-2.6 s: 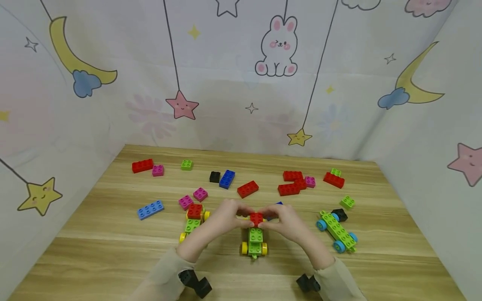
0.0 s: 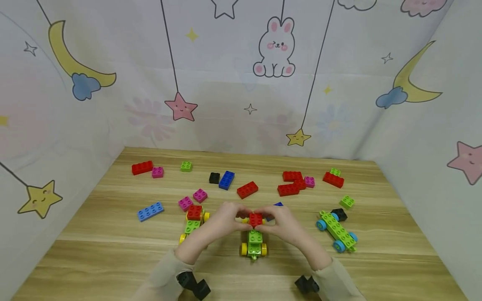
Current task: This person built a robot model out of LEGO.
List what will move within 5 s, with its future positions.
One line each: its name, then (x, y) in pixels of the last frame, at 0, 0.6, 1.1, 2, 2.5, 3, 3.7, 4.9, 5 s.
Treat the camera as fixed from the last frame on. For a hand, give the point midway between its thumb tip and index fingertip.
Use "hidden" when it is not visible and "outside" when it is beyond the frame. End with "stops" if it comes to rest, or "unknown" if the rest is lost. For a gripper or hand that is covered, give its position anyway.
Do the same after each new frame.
green toy brick car with yellow wheels and red top: (255, 235) (265, 225) (284, 219) (305, 227) stops
light blue 2x4 plate: (150, 212) (150, 212) (150, 212) (150, 212) (150, 212) (150, 212) (151, 212) (160, 197) (164, 194)
left hand: (250, 218) (260, 208) (270, 203) (233, 190) (189, 179) (161, 184) (151, 205) (160, 197) (164, 195)
right hand: (250, 218) (262, 208) (280, 203) (300, 210) (300, 208) unknown

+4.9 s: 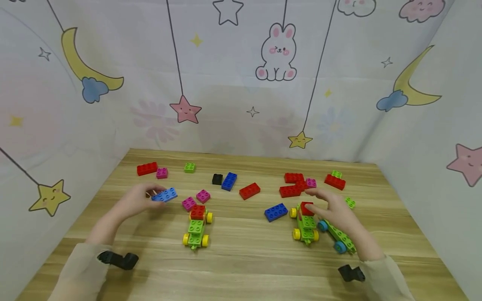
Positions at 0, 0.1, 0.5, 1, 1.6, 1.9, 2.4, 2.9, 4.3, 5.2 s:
light blue 2x4 plate: (164, 196) (168, 193) (196, 188) (236, 210) (249, 223) (251, 230) (253, 244) (253, 254) (253, 265) (253, 267)
left hand: (164, 197) (168, 194) (195, 190) (233, 211) (245, 223) (248, 230) (247, 244) (244, 254) (244, 264) (248, 236)
right hand: (299, 198) (297, 197) (280, 202) (257, 214) (252, 222) (252, 230) (253, 244) (253, 254) (254, 264) (254, 265)

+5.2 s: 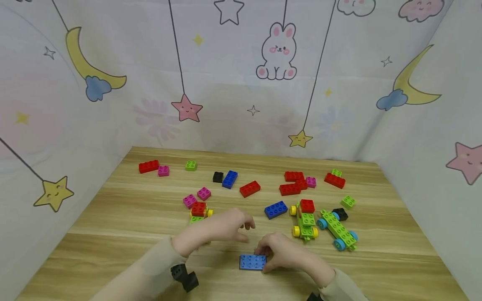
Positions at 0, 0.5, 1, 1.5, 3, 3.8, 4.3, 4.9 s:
red 2x4 brick: (250, 188) (250, 188) (250, 188) (250, 188) (252, 188) (263, 187) (263, 191) (256, 215)
left hand: (248, 233) (251, 195) (254, 178) (255, 180) (247, 190) (260, 187) (260, 191) (255, 215)

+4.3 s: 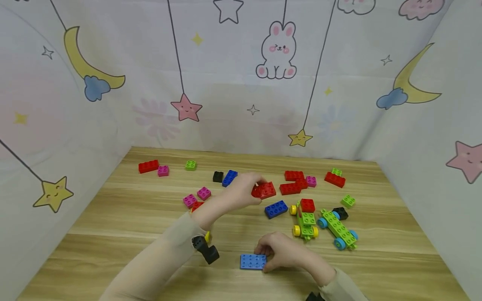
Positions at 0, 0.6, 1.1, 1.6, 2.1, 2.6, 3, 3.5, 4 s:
red 2x4 brick: (264, 191) (257, 215) (247, 238) (242, 252) stops
left hand: (260, 191) (255, 215) (247, 238) (241, 252) (240, 256) stops

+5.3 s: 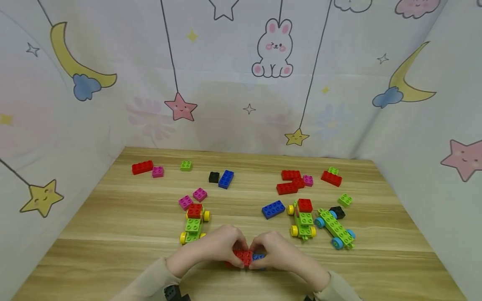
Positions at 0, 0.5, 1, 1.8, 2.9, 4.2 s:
right hand: (245, 259) (245, 258) (260, 226) (289, 177) (285, 182) (282, 188)

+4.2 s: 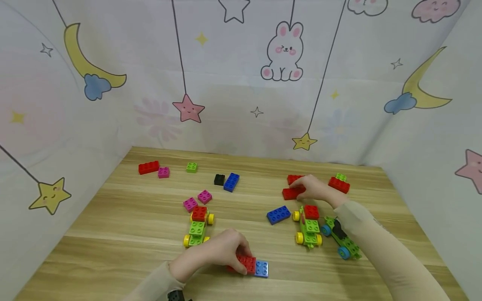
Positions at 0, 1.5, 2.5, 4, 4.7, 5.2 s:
red 2x4 brick: (293, 193) (284, 206) (271, 257) (268, 264) stops
right hand: (288, 193) (279, 205) (266, 256) (256, 263) stops

